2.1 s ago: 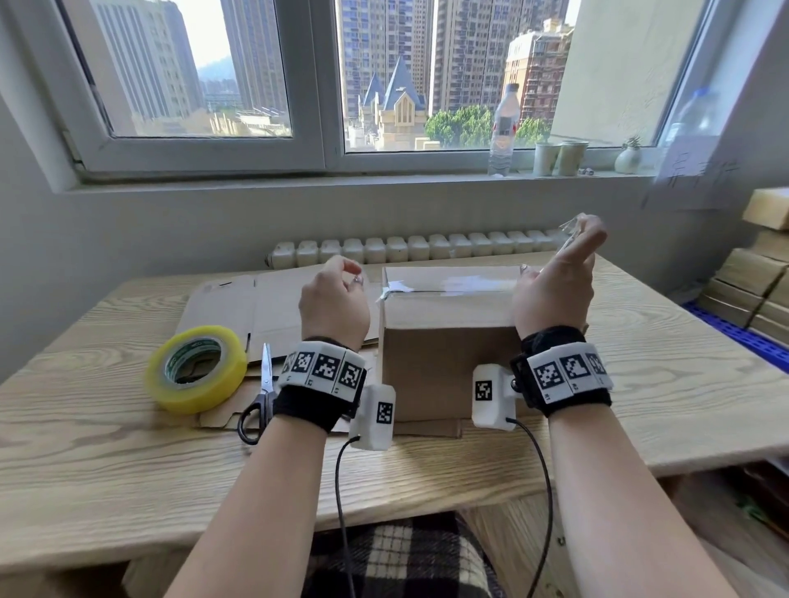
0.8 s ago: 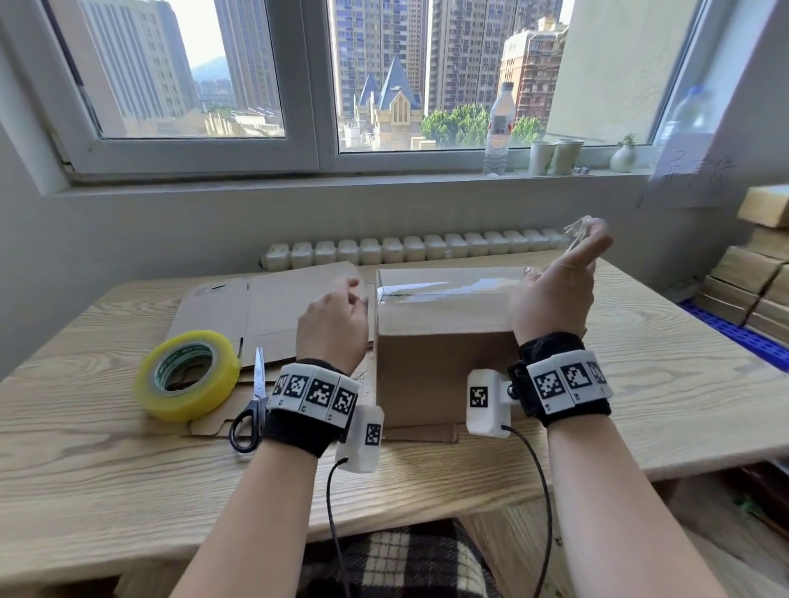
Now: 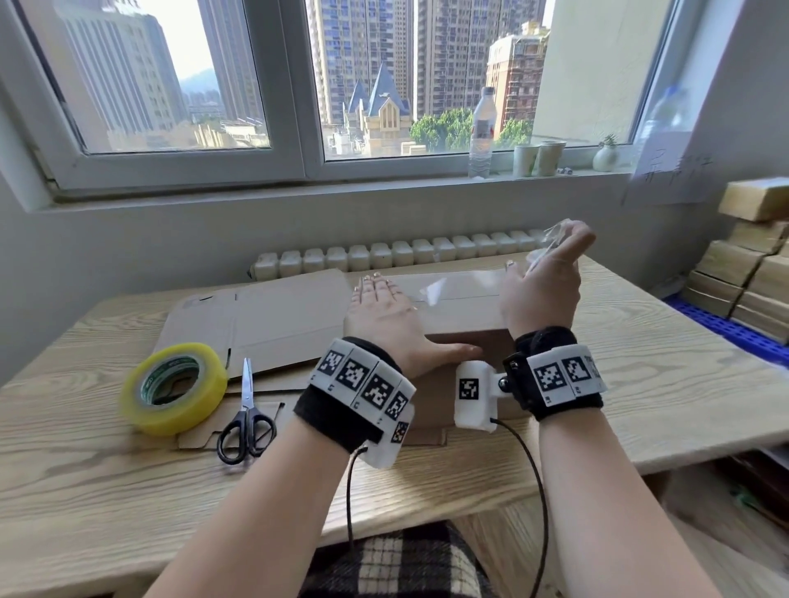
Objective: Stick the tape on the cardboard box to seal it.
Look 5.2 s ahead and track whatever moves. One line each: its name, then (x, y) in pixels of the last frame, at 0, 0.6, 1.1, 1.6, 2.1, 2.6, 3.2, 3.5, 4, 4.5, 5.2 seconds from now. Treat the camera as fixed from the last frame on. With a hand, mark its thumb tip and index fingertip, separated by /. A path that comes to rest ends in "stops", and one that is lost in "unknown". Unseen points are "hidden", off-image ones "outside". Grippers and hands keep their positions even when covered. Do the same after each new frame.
brown cardboard box with taped seam: (444, 339) (449, 331) (455, 334) (455, 335) (455, 334) (455, 335) (456, 336) (458, 335) (451, 337) (450, 339) (461, 344)
strip of clear tape: (444, 289) (478, 298) (479, 295) (481, 292) (475, 295) (480, 292) (474, 296) (462, 294) (454, 299) (455, 298) (449, 294)
left hand: (475, 349)/(386, 278) (524, 364)/(454, 273) (533, 360)/(465, 271) (525, 349)/(465, 267) (529, 360)/(466, 268) (530, 360)/(473, 269) (532, 356)/(469, 268) (538, 350)/(491, 269) (538, 351)/(508, 274) (535, 336)/(502, 274) (528, 294)/(505, 245)
right hand: (522, 265)/(555, 234) (542, 278)/(576, 277) (568, 280)/(568, 294) (586, 244)/(583, 256) (570, 290)/(571, 304) (592, 240)/(592, 260) (569, 286)/(570, 303) (535, 324)/(534, 324) (534, 323)/(532, 332) (543, 303)/(532, 288) (546, 307)/(526, 325)

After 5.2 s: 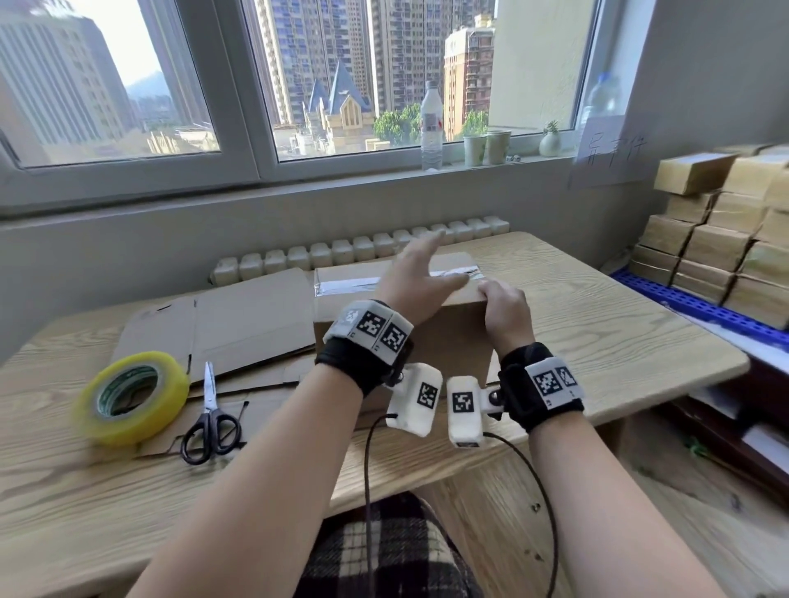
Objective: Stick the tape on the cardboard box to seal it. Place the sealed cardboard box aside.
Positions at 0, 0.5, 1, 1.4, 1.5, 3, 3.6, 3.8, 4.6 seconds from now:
brown cardboard box with taped seam: (413, 327) (406, 327) (358, 192) (345, 211) (344, 208) (438, 220) stops
left hand: (465, 273)/(444, 230) (350, 269)/(317, 273) (238, 172)/(246, 191) (277, 266)/(233, 218) (281, 278)/(239, 223) (399, 258)/(386, 251) (245, 297)/(252, 302) (223, 314)/(231, 320) (230, 319)/(215, 329)
right hand: (487, 285)/(471, 303) (479, 277)/(477, 294) (466, 222)/(451, 193) (443, 234)/(427, 219) (440, 251)/(427, 227) (434, 257)/(447, 257) (335, 273)/(333, 272) (308, 299)/(314, 296) (309, 312)/(307, 304)

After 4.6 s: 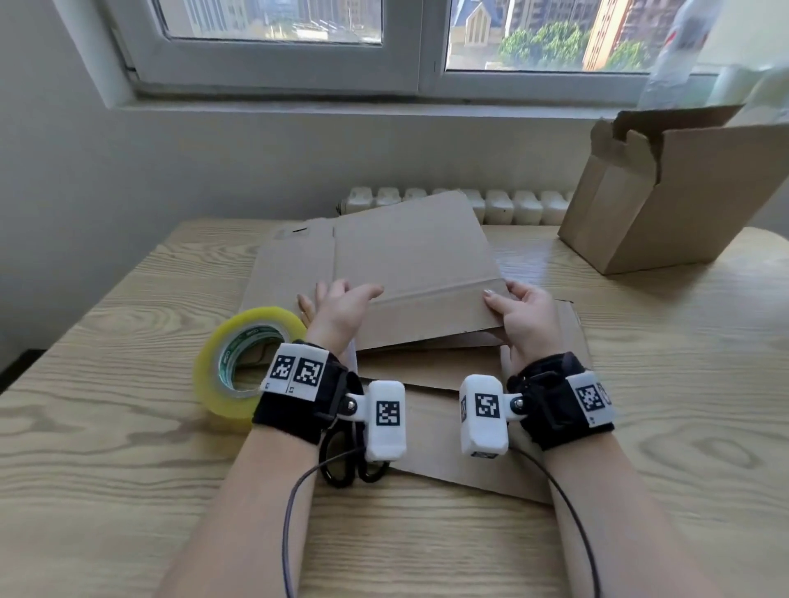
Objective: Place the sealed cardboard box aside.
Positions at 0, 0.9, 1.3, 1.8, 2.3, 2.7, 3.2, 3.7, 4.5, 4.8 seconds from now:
folding brown cardboard box blank: (382, 271) (463, 229) (446, 274) (450, 275) (458, 279) (468, 276) (472, 282) (471, 282) (493, 276) (496, 278)
left hand: (383, 282)/(354, 283) (369, 281)/(343, 272) (362, 290)/(338, 286) (387, 312)/(346, 286) (387, 315)/(344, 278) (395, 313)/(353, 276) (444, 343)/(390, 298) (422, 331)/(387, 278) (439, 342)/(403, 291) (438, 335)/(400, 293)
right hand: (481, 295)/(481, 284) (578, 285)/(591, 275) (556, 317)/(574, 303) (504, 306)/(550, 278) (423, 331)/(449, 285) (443, 298)/(472, 281) (433, 335)/(467, 284) (434, 322)/(469, 284) (461, 335)/(496, 289) (463, 328)/(501, 293)

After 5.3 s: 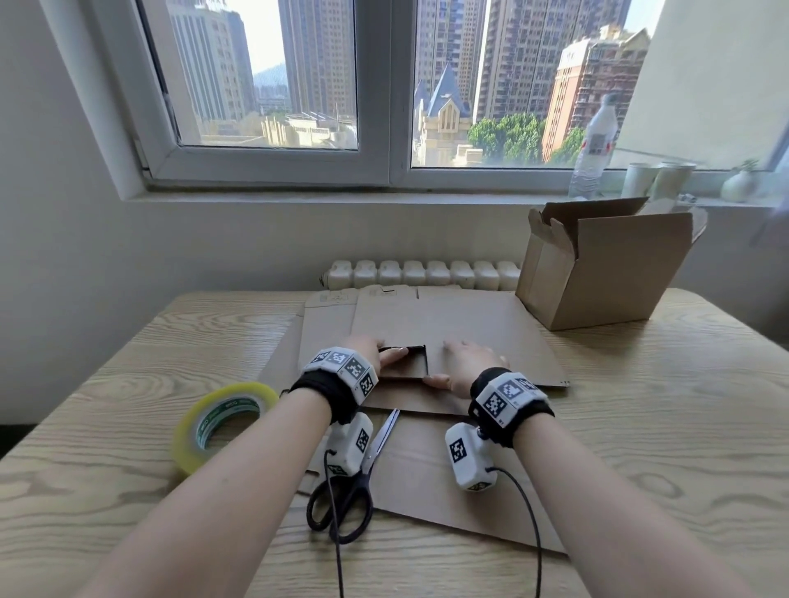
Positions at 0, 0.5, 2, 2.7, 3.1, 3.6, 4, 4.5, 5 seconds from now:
folding brown cardboard box blank: (454, 335) (450, 326) (439, 301) (431, 310) (430, 309) (438, 268) (412, 236) (415, 290) (427, 299)
left hand: (401, 349)/(378, 361) (405, 335)/(377, 346) (379, 331)/(367, 273) (343, 339)/(357, 286) (362, 335)/(345, 311) (361, 295)/(345, 263) (322, 241)/(300, 224) (332, 191)/(327, 195) (359, 230)/(356, 230)
right hand: (423, 375)/(447, 348) (436, 334)/(445, 339) (411, 316)/(397, 285) (502, 340)/(511, 291) (500, 338)/(528, 300) (499, 271)/(529, 243) (492, 243)/(514, 202) (485, 214)/(477, 207) (492, 257)/(488, 265)

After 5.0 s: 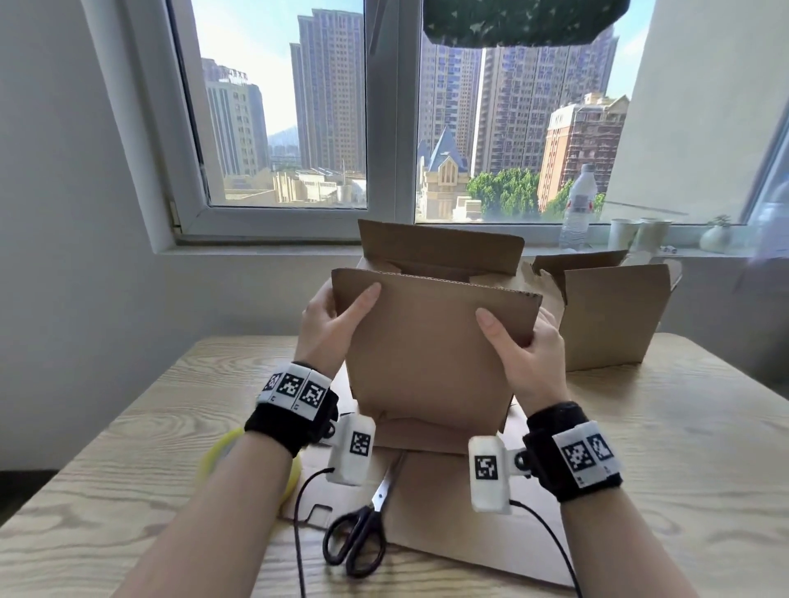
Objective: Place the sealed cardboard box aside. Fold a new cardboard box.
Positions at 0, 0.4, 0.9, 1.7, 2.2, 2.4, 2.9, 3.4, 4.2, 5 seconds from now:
folding brown cardboard box blank: (432, 343) (422, 336) (409, 342) (404, 344) (396, 350) (395, 352) (402, 348) (451, 315) (459, 348) (453, 360)
yellow tape roll: (247, 466) (247, 466) (247, 466) (247, 466) (247, 466) (247, 466) (247, 466) (247, 466) (247, 466) (209, 474)
left hand: (375, 285)/(371, 284) (351, 256)/(349, 271) (339, 285)/(320, 263) (335, 288)/(320, 270) (340, 291)/(345, 279) (338, 293)/(344, 278) (338, 295)/(344, 277) (388, 320)/(384, 288) (401, 389)/(391, 363) (253, 391)/(258, 386)
right hand: (486, 307)/(482, 314) (480, 293)/(506, 291) (459, 306)/(496, 271) (430, 279)/(447, 229) (415, 296)/(424, 302) (415, 301)/(429, 303) (436, 307)/(453, 300) (465, 324)/(492, 305) (467, 397)/(497, 373) (268, 495)/(253, 481)

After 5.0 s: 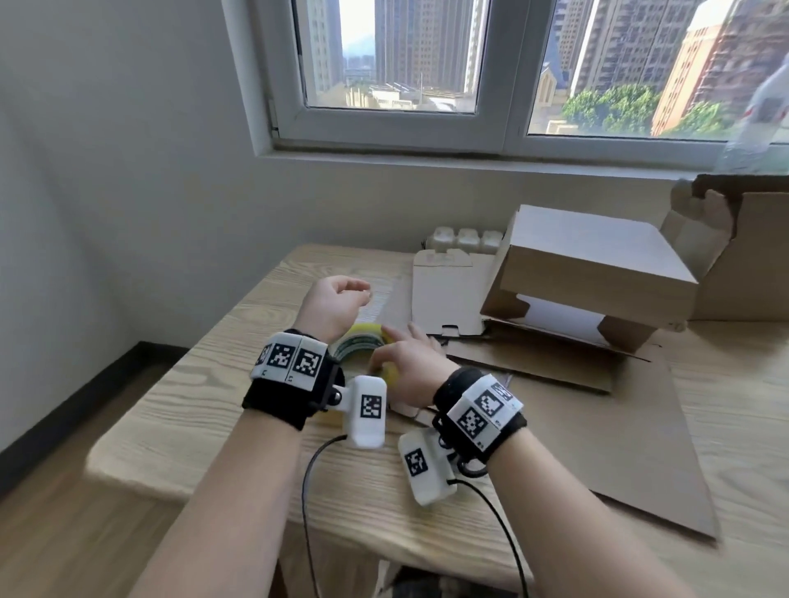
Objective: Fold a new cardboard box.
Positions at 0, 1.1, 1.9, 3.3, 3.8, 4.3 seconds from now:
yellow tape roll: (364, 351) (454, 309) (448, 331) (445, 323) (453, 339) (447, 333)
left hand: (367, 291)/(371, 287) (438, 274)/(436, 288) (427, 279)/(435, 289) (422, 273)/(436, 289) (466, 298)/(454, 291) (449, 289)/(442, 299)
right hand: (379, 389)/(364, 375) (481, 311)/(476, 307) (455, 305)/(445, 312) (459, 313)/(451, 277) (468, 309)/(457, 295) (462, 314)/(449, 286)

